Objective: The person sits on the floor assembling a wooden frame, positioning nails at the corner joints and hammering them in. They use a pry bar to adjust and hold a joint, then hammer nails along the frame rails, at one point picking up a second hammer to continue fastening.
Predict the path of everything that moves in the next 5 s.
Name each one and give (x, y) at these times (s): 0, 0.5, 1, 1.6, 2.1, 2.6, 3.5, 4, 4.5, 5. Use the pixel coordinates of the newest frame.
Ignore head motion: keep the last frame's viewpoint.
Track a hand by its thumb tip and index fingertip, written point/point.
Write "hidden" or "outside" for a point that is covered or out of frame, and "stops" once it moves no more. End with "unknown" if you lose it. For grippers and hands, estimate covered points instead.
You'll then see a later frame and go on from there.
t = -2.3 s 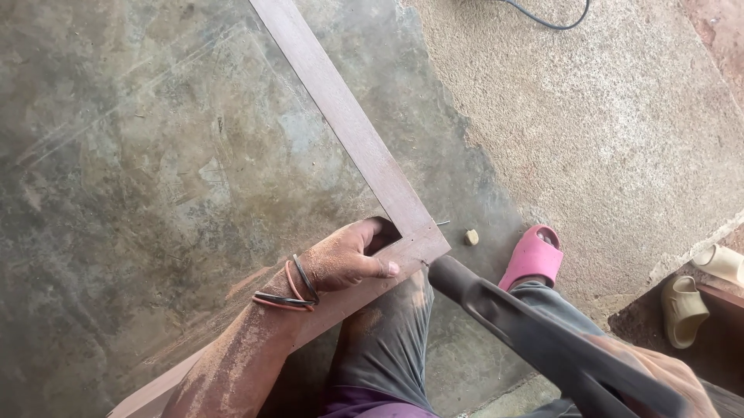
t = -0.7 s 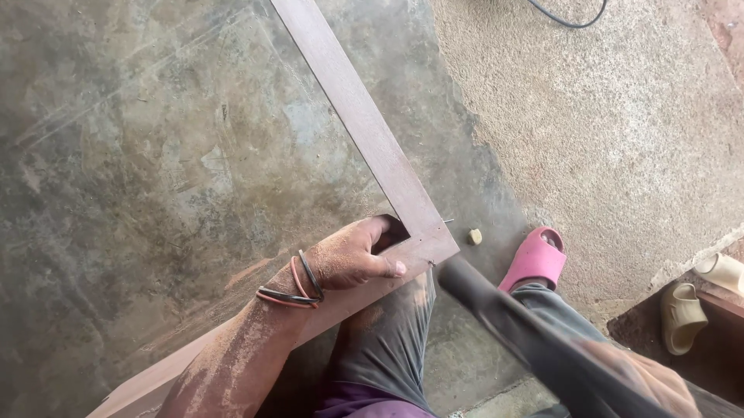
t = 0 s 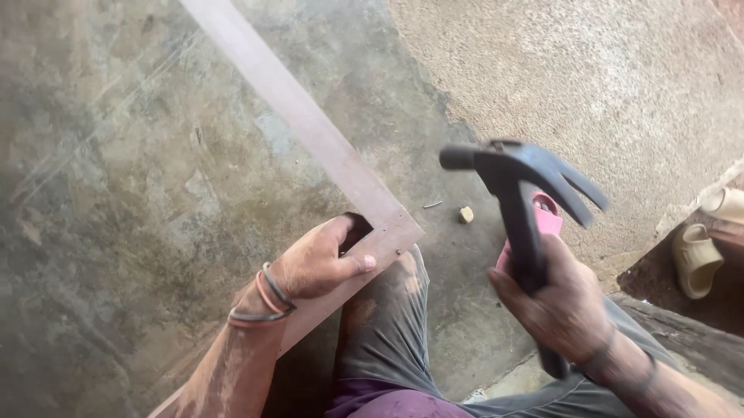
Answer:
black claw hammer: (520, 221) (429, 188) (430, 185) (441, 189) (443, 187) (449, 186) (516, 291) (570, 341) (560, 294) (519, 238)
left hand: (371, 262)/(374, 229) (370, 260)/(357, 222) (378, 262)/(354, 221) (380, 264)/(347, 229) (376, 268)/(355, 236) (386, 264)/(388, 212) (382, 262)/(401, 222) (382, 262)/(399, 221) (380, 262)/(395, 219) (388, 265)/(363, 220)
right hand: (494, 276)/(516, 254) (407, 237)/(417, 201) (412, 228)/(423, 203) (420, 230)/(430, 204) (418, 232)/(430, 205) (422, 231)/(433, 205) (574, 296)/(562, 311) (584, 348)/(578, 305) (546, 329)/(536, 279) (509, 289)/(526, 271)

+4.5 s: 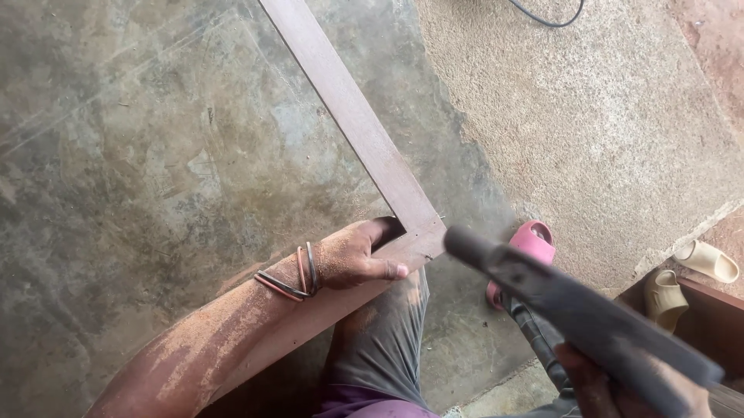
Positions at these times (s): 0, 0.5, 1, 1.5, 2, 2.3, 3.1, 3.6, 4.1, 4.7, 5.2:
black claw hammer: (581, 319) (538, 262) (523, 271) (507, 306) (515, 307) (522, 289) (497, 294) (548, 328) (563, 319) (525, 311) (501, 309)
left hand: (403, 271)/(416, 231) (405, 275)/(387, 228) (394, 279)/(374, 245) (395, 278)/(376, 244) (394, 280)/(374, 247) (394, 281)/(375, 247) (405, 283)/(378, 248) stops
right hand: (564, 352)/(558, 303) (525, 310)/(542, 295) (532, 328)/(539, 275) (545, 364)/(546, 333) (550, 360)/(555, 329) (553, 356)/(551, 317) (533, 352)/(533, 316) (564, 364)/(560, 317) (580, 358)/(584, 323) (552, 358)/(549, 316) (543, 359)/(546, 325)

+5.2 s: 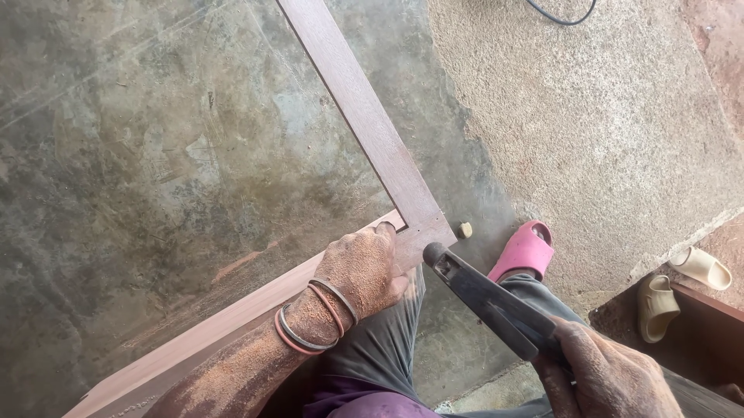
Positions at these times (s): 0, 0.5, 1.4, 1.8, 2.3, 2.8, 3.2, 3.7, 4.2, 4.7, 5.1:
black claw hammer: (500, 308) (650, 350) (529, 231) (470, 202) (468, 203) (472, 210) (493, 249) (478, 275) (558, 239) (557, 261) (542, 263)
wooden frame: (416, 204) (415, 206) (412, 203) (406, 198) (406, 196) (398, 201) (408, 197) (421, 183) (412, 184) (387, 185) (374, 215)
left hand: (406, 278)/(383, 242) (402, 276)/(382, 244) (399, 275)/(378, 243) (391, 271)/(373, 238) (392, 271)/(375, 235) (406, 262)/(382, 235) (421, 269)/(390, 236) (414, 262)/(409, 205) (412, 260)/(392, 221) (388, 258)/(369, 230) (390, 275)/(370, 243)
right hand: (540, 359)/(545, 326) (523, 346)/(527, 309) (498, 291)/(525, 274) (438, 243)/(447, 221) (438, 238)/(445, 220) (449, 231)/(457, 216) (480, 252)/(487, 252) (466, 276)/(464, 282) (549, 255)/(546, 248) (551, 265)/(548, 261) (540, 266)/(537, 267)

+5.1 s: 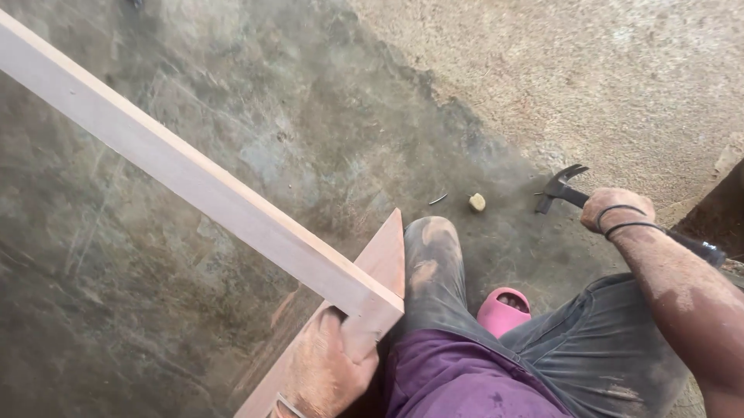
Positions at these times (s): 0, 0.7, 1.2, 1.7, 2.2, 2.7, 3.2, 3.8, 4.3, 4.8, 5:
black claw hammer: (599, 209) (595, 198) (584, 187) (571, 169) (565, 169) (491, 186) (434, 223) (429, 198) (453, 201) (475, 198) (475, 201)
wooden frame: (337, 281) (343, 282) (320, 267) (317, 214) (309, 219) (310, 266) (307, 281) (308, 279) (310, 268) (312, 273) (315, 274)
left hand: (367, 342)/(340, 314) (357, 361)/(368, 299) (328, 352)/(288, 309) outside outside (327, 334)/(299, 309) (334, 333)/(297, 313) (332, 332)/(296, 315) (329, 336)/(303, 311) stops
right hand: (595, 215)/(595, 213) (583, 200)/(588, 196) (572, 195)/(575, 188) (576, 178)/(581, 173) (576, 177)/(582, 168) (470, 199)/(491, 191) (424, 248)/(409, 233) (422, 219)/(414, 215) (450, 213)/(444, 206) (475, 211)/(472, 205) (473, 215)/(471, 207)

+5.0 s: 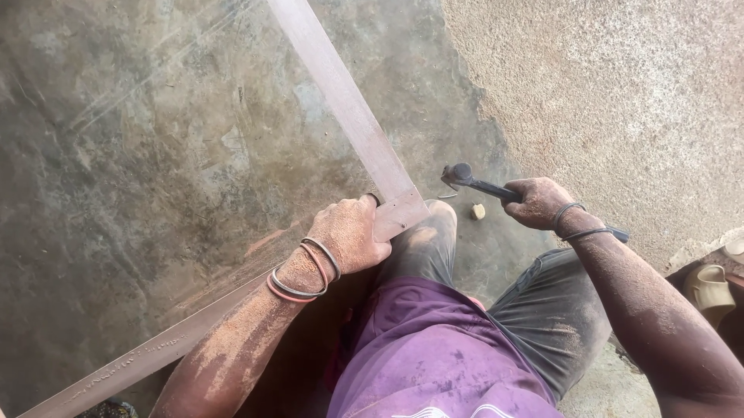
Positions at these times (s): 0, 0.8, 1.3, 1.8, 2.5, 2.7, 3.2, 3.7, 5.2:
black claw hammer: (511, 196) (512, 189) (490, 260) (491, 289) (511, 331) (469, 249) (467, 245) (488, 286) (556, 346)
left hand: (380, 243)/(367, 216) (379, 247)/(368, 216) (387, 250)/(370, 222) (391, 250)/(371, 222) (392, 249)/(371, 221) (391, 249)/(371, 223) (394, 249)/(372, 220) (386, 252)/(387, 212) (381, 256)/(401, 222)
right hand: (508, 206)/(505, 202) (523, 209)/(520, 197) (523, 287)/(522, 243) (510, 308)/(510, 262) (525, 335)/(534, 281) (499, 280)/(499, 249) (495, 277)/(506, 268) (525, 327)/(499, 292) (518, 332)/(517, 299)

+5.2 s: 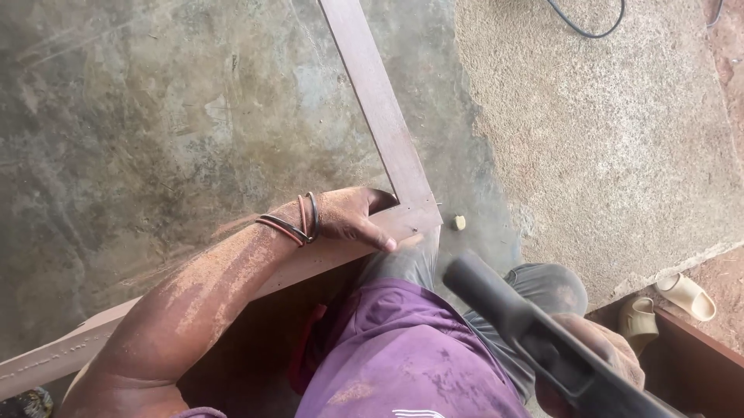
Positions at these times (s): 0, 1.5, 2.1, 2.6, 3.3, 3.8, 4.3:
black claw hammer: (558, 354) (484, 243) (467, 247) (477, 238) (522, 278) (508, 295) (506, 292)
wooden frame: (409, 183) (404, 172) (401, 171) (404, 168) (400, 135) (412, 130) (413, 126)
left hand: (392, 251)/(407, 219) (387, 242)/(398, 214) (384, 239)/(397, 211) (386, 236)/(396, 204) (388, 199)/(400, 135) (399, 191)/(413, 133) (401, 189)/(411, 129)
right hand: (520, 338)/(524, 306) (495, 289)/(503, 270) (484, 296)/(498, 275) (483, 284)/(491, 274) (522, 265)/(512, 254) (512, 275)/(503, 266) (510, 273)/(503, 266)

